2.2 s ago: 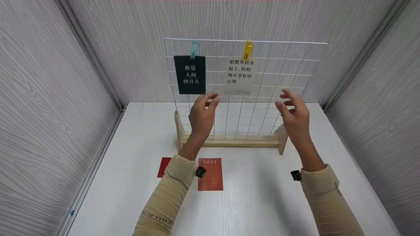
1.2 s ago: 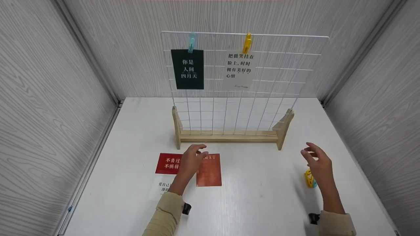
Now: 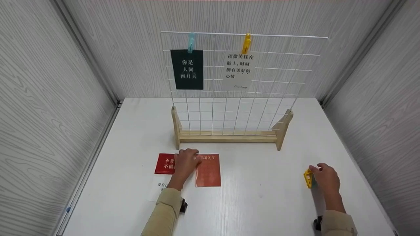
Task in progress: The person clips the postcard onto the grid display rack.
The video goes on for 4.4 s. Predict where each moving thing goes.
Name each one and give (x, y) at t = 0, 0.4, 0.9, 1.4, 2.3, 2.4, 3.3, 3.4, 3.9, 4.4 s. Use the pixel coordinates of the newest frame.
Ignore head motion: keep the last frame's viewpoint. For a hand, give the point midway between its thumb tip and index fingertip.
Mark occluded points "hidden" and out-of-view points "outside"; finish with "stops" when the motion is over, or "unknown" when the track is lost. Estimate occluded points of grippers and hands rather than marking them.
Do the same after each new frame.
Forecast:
orange postcard: (208, 170) (208, 170) (208, 171) (207, 172) (204, 168) (204, 168) (206, 173) (206, 173) (211, 176) (222, 175)
yellow clothespin: (308, 174) (308, 174) (308, 174) (311, 165) (311, 164) (311, 163) (306, 160) (306, 159) (305, 157) (304, 155)
left hand: (198, 151) (197, 152) (199, 151) (198, 150) (196, 150) (196, 149) (196, 149) (196, 149) (200, 152) (209, 154)
right hand: (311, 163) (309, 162) (309, 166) (310, 160) (310, 158) (309, 158) (304, 152) (303, 151) (304, 145) (302, 146)

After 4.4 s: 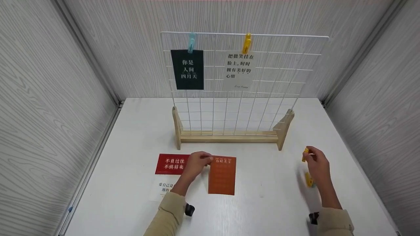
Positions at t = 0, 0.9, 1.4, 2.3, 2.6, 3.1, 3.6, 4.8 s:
orange postcard: (222, 175) (237, 163) (248, 152) (262, 128) (267, 120) (273, 109) (278, 102) (286, 81)
yellow clothespin: (305, 155) (301, 148) (300, 142) (300, 123) (303, 117) (306, 105) (305, 98) (309, 63)
left hand: (209, 153) (224, 144) (235, 134) (249, 109) (254, 100) (260, 89) (265, 81) (273, 61)
right hand: (303, 146) (299, 140) (298, 134) (299, 117) (303, 110) (306, 100) (305, 91) (310, 56)

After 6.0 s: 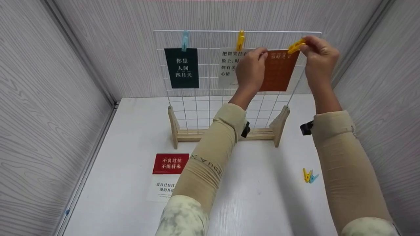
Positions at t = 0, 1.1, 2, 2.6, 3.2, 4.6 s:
left hand: (264, 49) (266, 48) (266, 48) (264, 49) (261, 61) (201, 127)
right hand: (298, 38) (296, 35) (296, 33) (297, 36) (303, 56) (306, 123)

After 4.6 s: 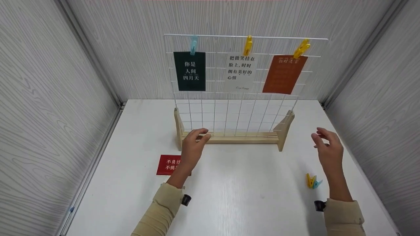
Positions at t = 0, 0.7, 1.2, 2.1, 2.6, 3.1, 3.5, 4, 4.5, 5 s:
red postcard: (173, 165) (173, 165) (173, 165) (173, 165) (176, 165) (177, 166) (176, 166) (176, 166) (180, 165) (184, 165)
yellow clothespin: (311, 181) (311, 181) (311, 181) (307, 179) (307, 177) (305, 173) (307, 168) (303, 162) stops
left hand: (207, 129) (173, 146) (162, 152) (160, 153) (162, 153) (161, 153) (159, 151) (160, 150) (163, 149) (167, 150)
right hand: (311, 128) (310, 153) (307, 169) (306, 174) (306, 173) (304, 170) (303, 162) (300, 156) (298, 154) (299, 151)

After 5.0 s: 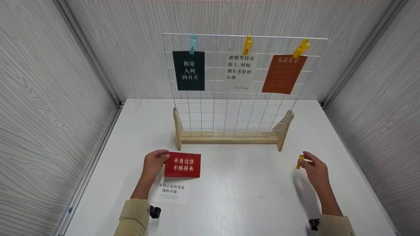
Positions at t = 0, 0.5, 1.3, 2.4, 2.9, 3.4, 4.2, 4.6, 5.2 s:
red postcard: (183, 165) (189, 160) (200, 152) (210, 137) (212, 131) (213, 125) stops
yellow clothespin: (300, 161) (293, 157) (274, 151) (250, 139) (244, 132) (237, 124) (229, 117) (226, 114) (224, 111)
left hand: (166, 149) (172, 147) (182, 140) (190, 125) (193, 119) (193, 113) stops
right hand: (299, 151) (291, 150) (272, 143) (248, 133) (244, 127) (237, 120) (228, 111) (226, 108) (224, 106)

